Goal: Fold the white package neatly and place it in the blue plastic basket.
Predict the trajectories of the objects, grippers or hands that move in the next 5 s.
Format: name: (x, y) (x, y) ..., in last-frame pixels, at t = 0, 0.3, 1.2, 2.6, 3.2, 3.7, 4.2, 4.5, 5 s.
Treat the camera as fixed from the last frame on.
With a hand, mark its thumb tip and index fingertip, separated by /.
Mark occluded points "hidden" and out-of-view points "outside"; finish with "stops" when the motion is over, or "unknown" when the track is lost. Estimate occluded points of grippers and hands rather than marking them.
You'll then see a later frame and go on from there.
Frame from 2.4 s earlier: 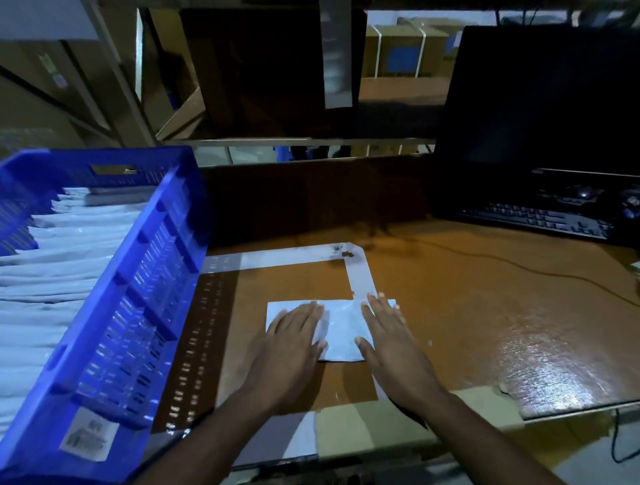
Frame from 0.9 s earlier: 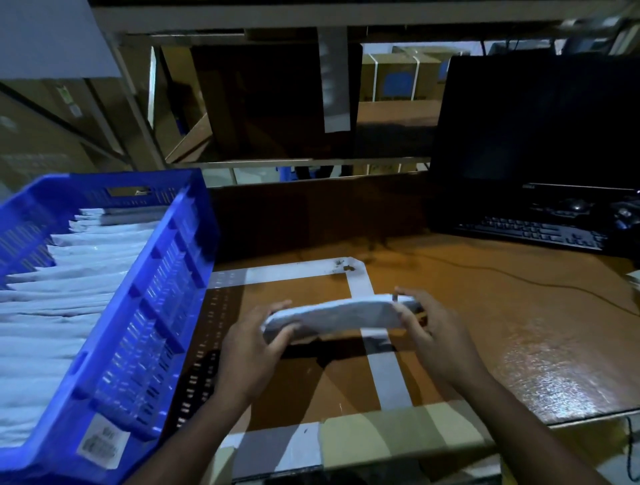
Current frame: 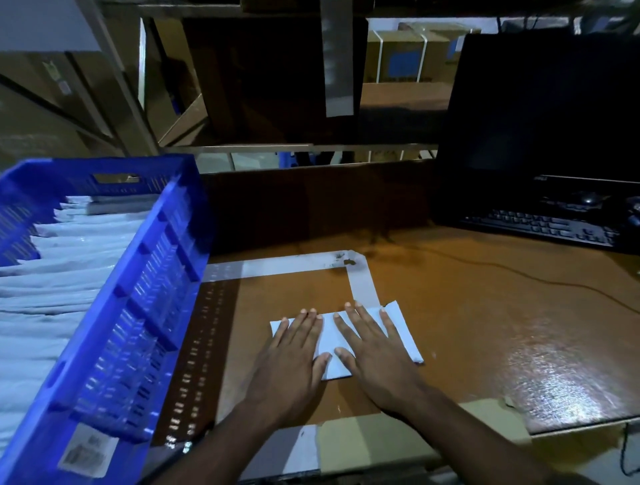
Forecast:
white plastic mailer package: (345, 342) (346, 344) (340, 349) (341, 351) (333, 353) (334, 377) (256, 392) (132, 329) outside
left hand: (327, 350)/(320, 316) (327, 353)/(319, 318) (326, 356)/(303, 310) (329, 369)/(310, 320) (293, 335)/(279, 301) (276, 342)/(281, 321) (225, 312)/(233, 271) outside outside
right hand: (339, 347)/(342, 327) (341, 350)/(343, 329) (361, 349)/(378, 306) (360, 367)/(378, 315) (360, 340)/(372, 300) (341, 360)/(338, 312) (301, 369)/(299, 353) (203, 326)/(191, 292) outside

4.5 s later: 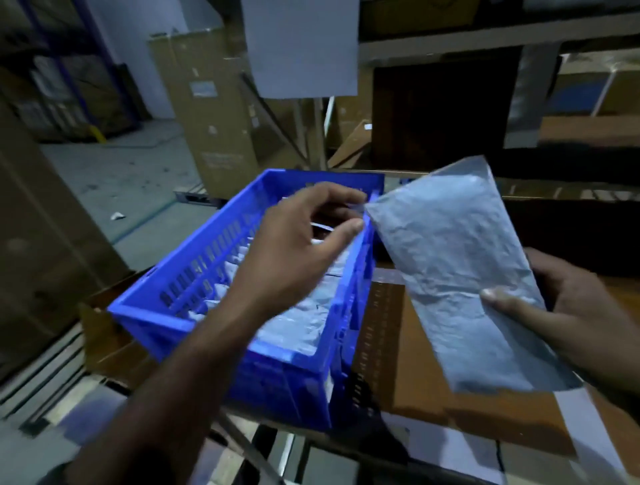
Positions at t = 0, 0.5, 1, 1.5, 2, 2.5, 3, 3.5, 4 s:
white plastic mailer package: (468, 278) (282, 194) (240, 227) (210, 292) (223, 328) (230, 335) (237, 340) (239, 338) (241, 333)
left hand: (359, 223)/(365, 201) (248, 312)/(253, 302) (241, 343)/(259, 327) (256, 305)/(251, 306) (257, 315)/(259, 307) (230, 332)/(256, 309) (231, 330)/(246, 306) (226, 341)/(237, 310) (300, 264)/(300, 254)
right hand: (485, 296)/(475, 268) (314, 208)/(314, 183) (272, 247)/(273, 230) (239, 305)/(237, 293) (252, 349)/(270, 329) (268, 357)/(280, 317) (289, 344)/(286, 320) (290, 342)/(297, 329) (315, 271)/(324, 262)

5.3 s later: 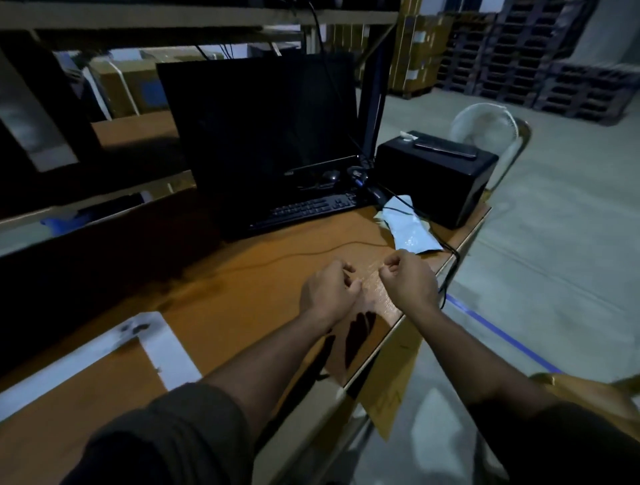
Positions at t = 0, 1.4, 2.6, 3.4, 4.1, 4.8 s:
white plastic mailer package with black stripe: (408, 225) (324, 298) outside (96, 480) (93, 483) outside
left hand: (361, 276)/(354, 270) (289, 299)/(290, 298) outside/(89, 454) outside/(103, 447) (110, 466)/(89, 428) outside/(59, 460)
right hand: (382, 266)/(386, 266) (359, 315)/(345, 297) (104, 475)/(105, 429) (130, 483)/(121, 432) (116, 470)/(126, 424) (130, 474)/(121, 421)

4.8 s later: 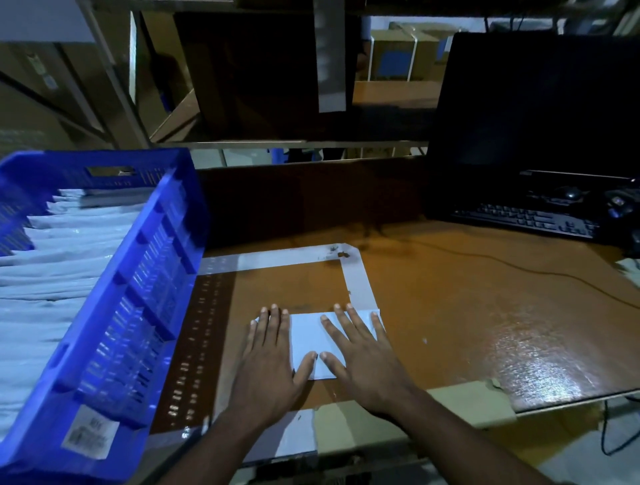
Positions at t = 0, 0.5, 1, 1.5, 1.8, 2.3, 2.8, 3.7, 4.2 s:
white plastic mailer package with black stripe: (315, 345) (323, 348) (323, 350) (321, 346) (322, 347) (321, 349) (324, 356) stops
left hand: (312, 350)/(282, 313) (309, 366)/(295, 324) (309, 374)/(294, 329) (310, 364)/(305, 330) (308, 363)/(307, 324) (308, 366)/(288, 317) (300, 400)/(290, 338) (276, 336)/(272, 324) (268, 329)/(271, 324)
right hand: (324, 351)/(325, 313) (323, 357)/(318, 324) (324, 369)/(316, 334) (326, 363)/(323, 326) (327, 365)/(328, 324) (339, 371)/(349, 318) (374, 369)/(364, 355) (334, 353)/(331, 327) (338, 354)/(337, 320)

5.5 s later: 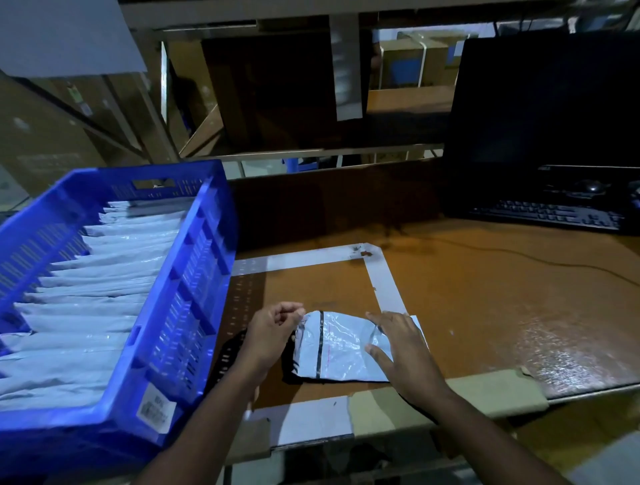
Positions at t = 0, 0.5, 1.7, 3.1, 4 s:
left hand: (301, 312)/(301, 304) (287, 299)/(284, 288) (358, 369)/(347, 333) (350, 369)/(325, 323) (339, 389)/(331, 348)
right hand: (368, 343)/(368, 313) (370, 343)/(367, 314) (357, 358)/(353, 329) (375, 361)/(383, 318) (400, 368)/(403, 368)

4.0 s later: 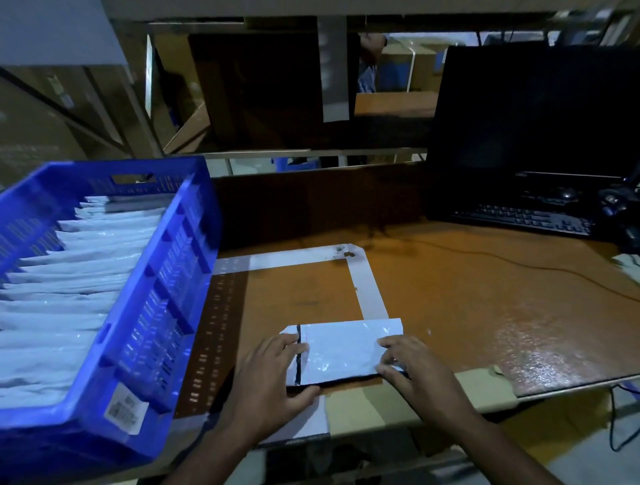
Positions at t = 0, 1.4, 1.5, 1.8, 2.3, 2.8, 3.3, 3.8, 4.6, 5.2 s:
white plastic mailer package with black stripe: (340, 351) (321, 335) (323, 336) (319, 354) (310, 379) (227, 338) outside outside outside (3, 415)
left hand: (317, 388)/(311, 347) (313, 339)/(293, 305) (315, 341)/(290, 305) (293, 333)/(285, 310) (295, 335)/(293, 334) (157, 265)/(138, 217) outside unknown
right hand: (378, 367)/(380, 367) (334, 338)/(348, 301) (342, 342)/(356, 304) (342, 357)/(356, 315) (318, 361)/(316, 324) (226, 355)/(241, 341) outside outside outside (66, 400)/(66, 381)

